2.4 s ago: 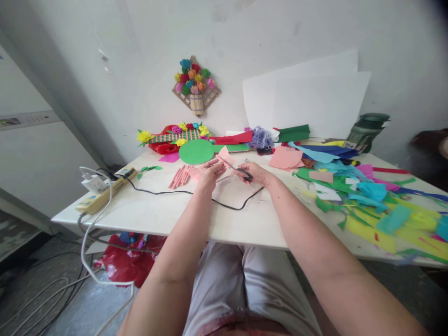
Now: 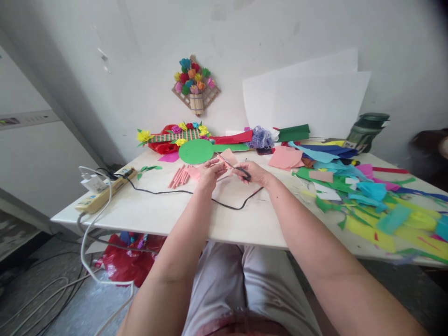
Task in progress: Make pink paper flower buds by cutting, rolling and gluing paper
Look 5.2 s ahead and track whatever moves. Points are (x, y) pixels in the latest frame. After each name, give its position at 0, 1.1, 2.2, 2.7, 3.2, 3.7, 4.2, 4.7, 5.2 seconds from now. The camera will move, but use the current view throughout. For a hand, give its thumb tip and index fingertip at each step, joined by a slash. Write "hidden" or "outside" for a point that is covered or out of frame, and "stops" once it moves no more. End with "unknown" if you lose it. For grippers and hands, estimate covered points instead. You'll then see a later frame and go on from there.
black-handled scissors: (239, 170) (236, 168) (258, 167) (265, 166) (268, 169) stops
left hand: (224, 163)/(218, 161) (227, 164)/(221, 161) (226, 166)/(223, 161) (224, 165)/(221, 160) (227, 164)/(221, 159) (227, 162)/(227, 165) stops

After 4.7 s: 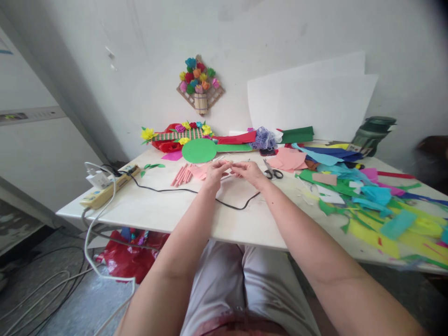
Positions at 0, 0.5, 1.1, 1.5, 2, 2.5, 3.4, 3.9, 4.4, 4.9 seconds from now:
rolled pink paper tube: (231, 166) (231, 168) (231, 169) (232, 167) (233, 169) (238, 164) (238, 161) (229, 171) (227, 180) (227, 180)
left hand: (233, 162)/(229, 166) (231, 161)/(229, 165) (232, 162)/(231, 164) (233, 163)/(229, 157) (228, 161)/(222, 153) (217, 154)/(218, 162) (226, 160)/(223, 167) (216, 154)/(216, 162) (224, 159)/(226, 159) (223, 160)/(229, 160)
right hand: (230, 168)/(229, 171) (230, 169)/(231, 172) (229, 169)/(231, 174) (229, 169)/(231, 173) (229, 168)/(233, 173) (235, 163)/(237, 169) (238, 163)/(240, 166) (232, 174)/(236, 174) (236, 165)/(237, 166) (234, 165)/(232, 163)

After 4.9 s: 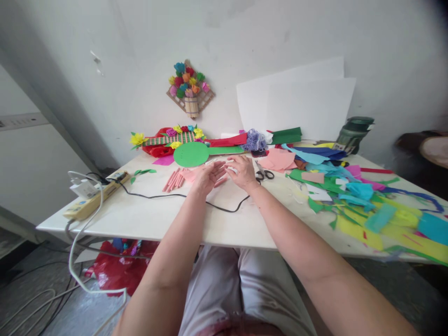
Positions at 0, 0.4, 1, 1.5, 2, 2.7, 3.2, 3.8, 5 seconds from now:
rolled pink paper tube: (220, 184) (220, 184) (220, 184) (220, 184) (220, 184) (220, 184) (220, 181) (224, 173) (223, 173)
left hand: (215, 163)/(220, 163) (217, 164)/(224, 167) (220, 164)/(223, 163) (220, 165)/(223, 161) (212, 162)/(208, 160) (216, 165)/(214, 170) (226, 174)/(216, 181) (229, 171)/(224, 172) (226, 170)/(225, 177)
right hand: (226, 168)/(224, 165) (226, 168)/(225, 167) (227, 170)/(227, 172) (225, 174)/(228, 175) (228, 169)/(230, 170) stops

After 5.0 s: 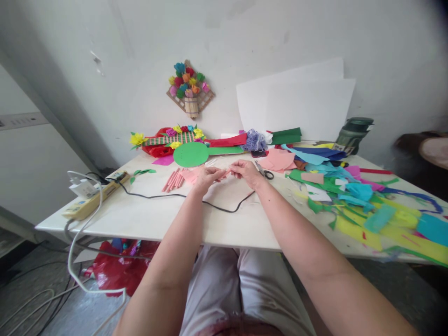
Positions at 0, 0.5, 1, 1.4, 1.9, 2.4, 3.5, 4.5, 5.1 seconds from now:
rolled pink paper tube: (223, 174) (222, 168) (222, 168) (219, 168) (223, 172) (225, 173) (228, 163) (215, 167) (215, 174)
left hand: (226, 170)/(224, 177) (223, 169)/(223, 175) (224, 168)/(225, 173) (221, 166)/(219, 173) (226, 170)/(222, 172) (229, 172)/(226, 171) (223, 165)/(220, 168) (211, 168)/(210, 168) (212, 168)/(210, 170)
right hand: (229, 167)/(231, 169) (229, 163)/(229, 169) (222, 173)/(225, 178) (230, 165)/(231, 173) (227, 166)/(227, 167) (228, 165)/(232, 170) (221, 174)/(218, 171) (258, 143)/(258, 154) (264, 147)/(263, 153)

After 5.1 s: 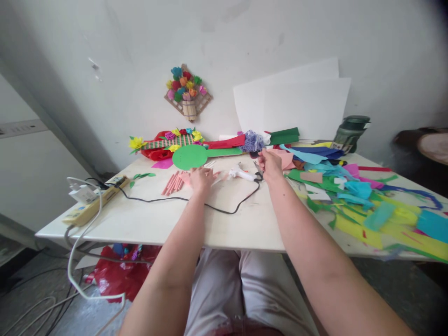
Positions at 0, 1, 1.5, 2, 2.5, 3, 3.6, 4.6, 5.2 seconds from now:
pink paper rectangle: (186, 176) (186, 176) (197, 173) (196, 174) (197, 166) (231, 165) (227, 172) (200, 167) (200, 168)
right hand: (261, 148)/(261, 154) (242, 157)/(242, 164) unknown

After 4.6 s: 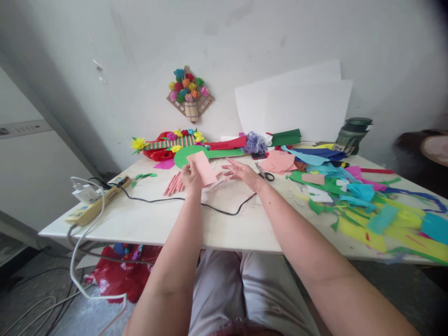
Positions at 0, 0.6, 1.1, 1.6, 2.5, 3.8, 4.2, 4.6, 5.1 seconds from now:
pink paper rectangle: (202, 168) (203, 168) (204, 169) (215, 170) (237, 172) (241, 171) (240, 172) (238, 182) (236, 188)
thin white rolling stick: hidden hidden hidden hidden hidden hidden hidden (217, 171) (226, 170)
right hand: (229, 167)/(224, 161) (234, 162)/(228, 165) (235, 161)/(233, 169) (229, 165)/(226, 165) (242, 161)/(242, 164) (246, 161)/(244, 164) (243, 163)/(244, 167) (235, 170)/(239, 175) (227, 175)/(228, 177)

